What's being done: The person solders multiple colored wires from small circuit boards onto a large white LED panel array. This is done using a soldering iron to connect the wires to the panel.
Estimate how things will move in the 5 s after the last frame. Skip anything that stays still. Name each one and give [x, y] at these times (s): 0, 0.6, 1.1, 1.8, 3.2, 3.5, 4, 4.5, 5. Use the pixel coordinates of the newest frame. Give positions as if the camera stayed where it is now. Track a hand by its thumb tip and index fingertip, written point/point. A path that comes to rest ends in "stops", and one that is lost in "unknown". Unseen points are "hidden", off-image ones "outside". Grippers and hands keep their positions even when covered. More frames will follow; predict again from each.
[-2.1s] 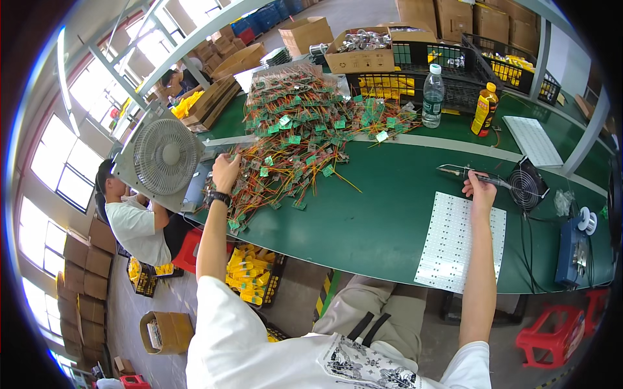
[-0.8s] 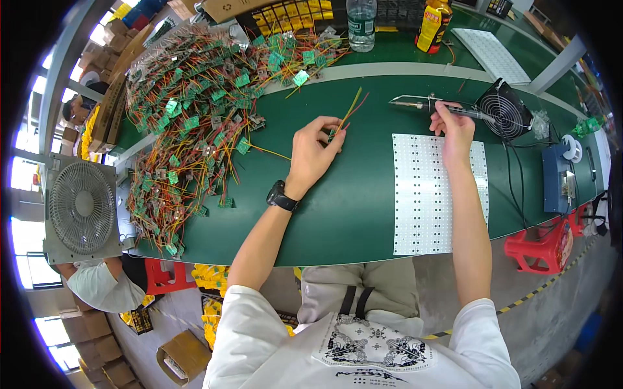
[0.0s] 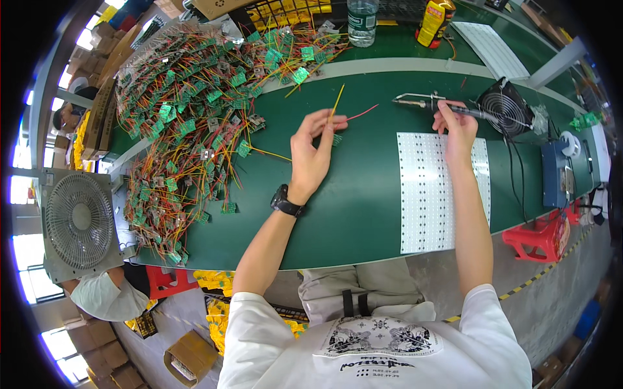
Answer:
soldering iron with solder feeder: [446, 106] [433, 106] [433, 105] [442, 121] [437, 130] stops
left hand: [332, 122]/[333, 114] [325, 113]/[327, 99] [369, 140]/[369, 136] [369, 139]/[366, 139] [367, 139]/[364, 138] unknown
right hand: [441, 104]/[439, 105] [427, 103]/[427, 102] [426, 102]/[427, 100] [441, 120]/[438, 115] [437, 131]/[436, 123] unknown

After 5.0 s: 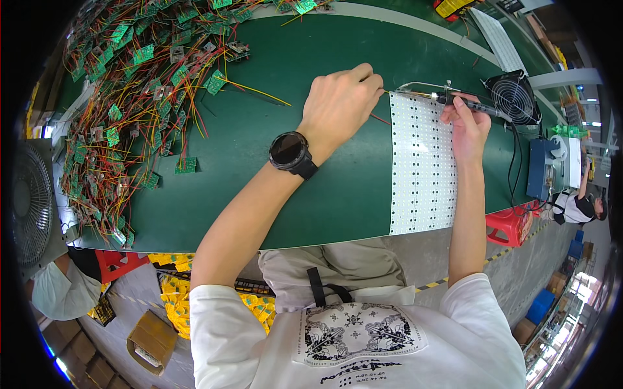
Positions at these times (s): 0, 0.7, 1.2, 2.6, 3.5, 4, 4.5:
left hand: [378, 92]/[372, 91] [378, 91]/[373, 89] [377, 91]/[373, 89] [362, 124]/[365, 117] [378, 99]/[376, 96] stops

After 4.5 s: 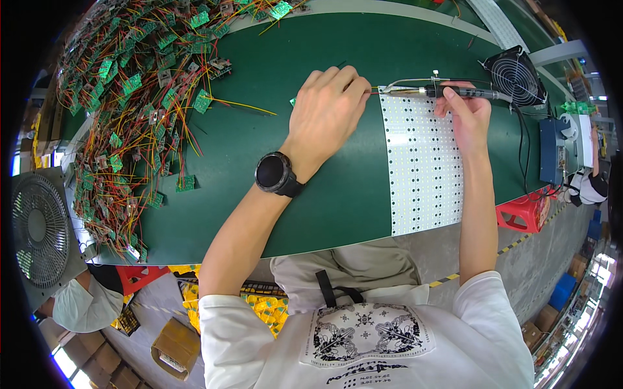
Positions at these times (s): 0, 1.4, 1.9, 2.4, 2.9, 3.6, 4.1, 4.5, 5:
small green circuit board with wires: [202, 101] [202, 101] [202, 101] [212, 133] [195, 132] [205, 162] [218, 138] stops
small green circuit board with wires: [221, 67] [221, 67] [221, 67] [221, 67] [221, 67] [221, 67] [221, 67] [221, 67] [216, 108]
left hand: [365, 94]/[362, 92] [353, 78]/[355, 67] [210, 95]/[192, 89] [213, 139]/[209, 125] [182, 129]/[180, 122] [193, 154]/[184, 136] [216, 52]/[201, 54] [222, 89]/[206, 83] [209, 109]/[198, 101]

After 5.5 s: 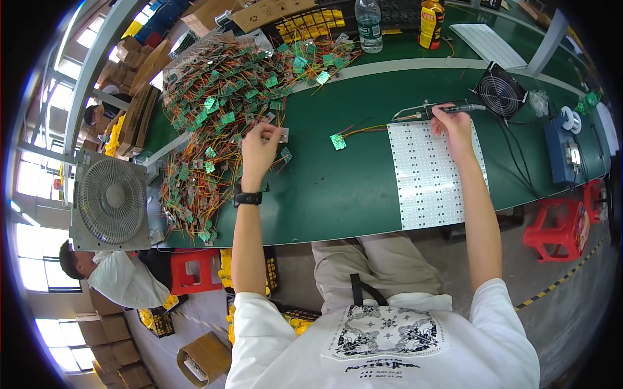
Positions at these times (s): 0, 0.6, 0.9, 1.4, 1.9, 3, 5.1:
small green circuit board with wires: [282, 135] [255, 202] [252, 213] [258, 224] [280, 217] hidden hidden
left hand: [280, 131]/[275, 132] [251, 189]/[253, 189] [248, 205]/[256, 204] [254, 213]/[267, 219] [291, 210]/[292, 210] [384, 136]/[383, 140] [379, 137]/[379, 136]

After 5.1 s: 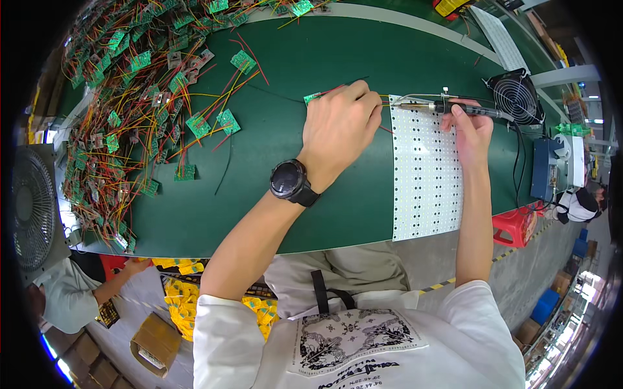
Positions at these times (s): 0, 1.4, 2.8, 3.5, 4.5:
soldering iron with solder feeder: [451, 108] [453, 106] [454, 105] [452, 105] [457, 93]
left hand: [373, 108]/[373, 107] [376, 104]/[374, 103] [375, 103]/[372, 100] [376, 103]/[374, 100] [381, 93]/[380, 92]
right hand: [454, 109]/[451, 99] [457, 107]/[453, 98] [458, 106]/[454, 97] [458, 106]/[453, 97] [462, 93]/[456, 89]

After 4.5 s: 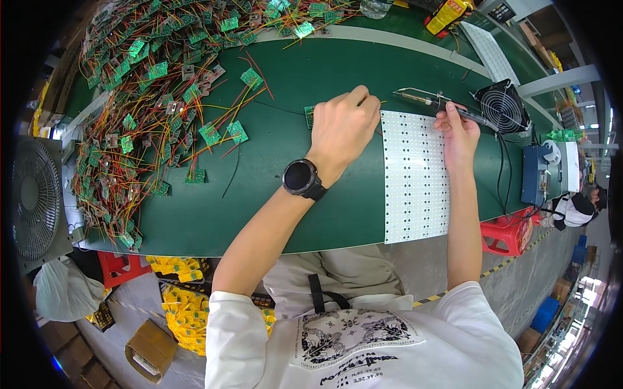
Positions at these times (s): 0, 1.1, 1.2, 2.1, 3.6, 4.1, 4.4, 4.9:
left hand: [374, 107]/[374, 107] [373, 94]/[371, 93] [378, 97]/[376, 97] [383, 101]/[381, 100] [374, 104]/[373, 104] [369, 103]/[367, 105] [376, 107]/[375, 107] [368, 103]/[367, 103]

